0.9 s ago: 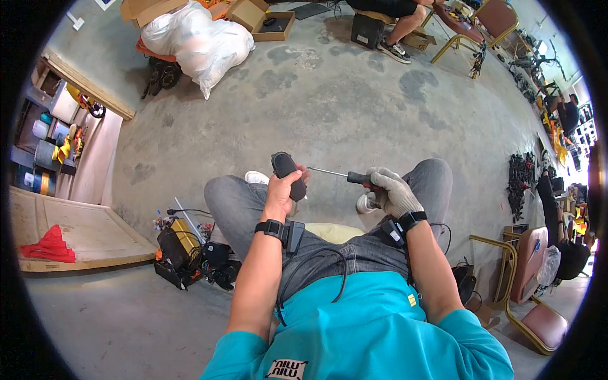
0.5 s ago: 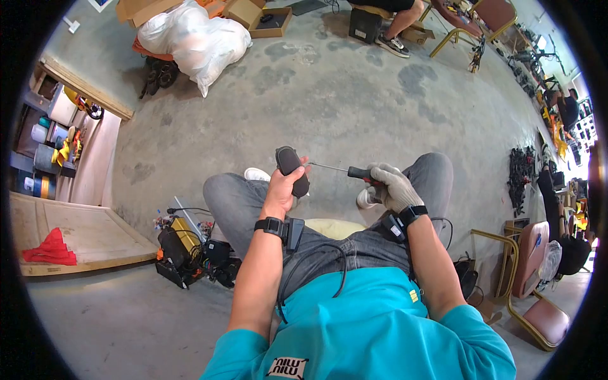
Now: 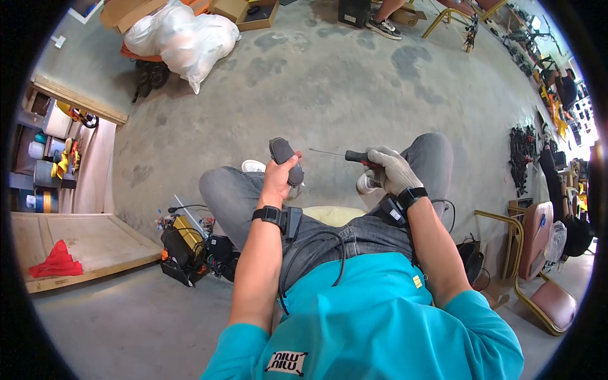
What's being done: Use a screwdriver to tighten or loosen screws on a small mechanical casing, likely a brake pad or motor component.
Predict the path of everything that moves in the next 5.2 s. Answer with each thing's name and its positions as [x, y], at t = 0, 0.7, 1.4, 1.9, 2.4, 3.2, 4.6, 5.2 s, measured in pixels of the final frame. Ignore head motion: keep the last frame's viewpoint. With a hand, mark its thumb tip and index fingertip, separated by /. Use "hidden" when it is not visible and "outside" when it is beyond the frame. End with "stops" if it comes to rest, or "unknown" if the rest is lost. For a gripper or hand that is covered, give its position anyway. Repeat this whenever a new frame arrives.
black oval casing: [286, 161] [293, 153] [292, 160] [308, 159] [285, 162] [296, 156] stops
screwdriver with black and red handle: [351, 156] [366, 143] [364, 143] [364, 139] [358, 142] [351, 152] [344, 168] [344, 169]
left hand: [294, 157]/[294, 151] [296, 147]/[298, 144] [286, 159]/[297, 154] [297, 153]/[312, 151] [273, 159]/[286, 153] [285, 153]/[294, 148] [290, 155]/[291, 146] [290, 155]/[291, 146]
right hand: [371, 152]/[365, 152] [383, 144]/[379, 141] [378, 146]/[374, 146] [379, 142]/[375, 139] [373, 143]/[370, 140] [373, 152]/[369, 145] [366, 154]/[363, 168] [365, 157]/[359, 164]

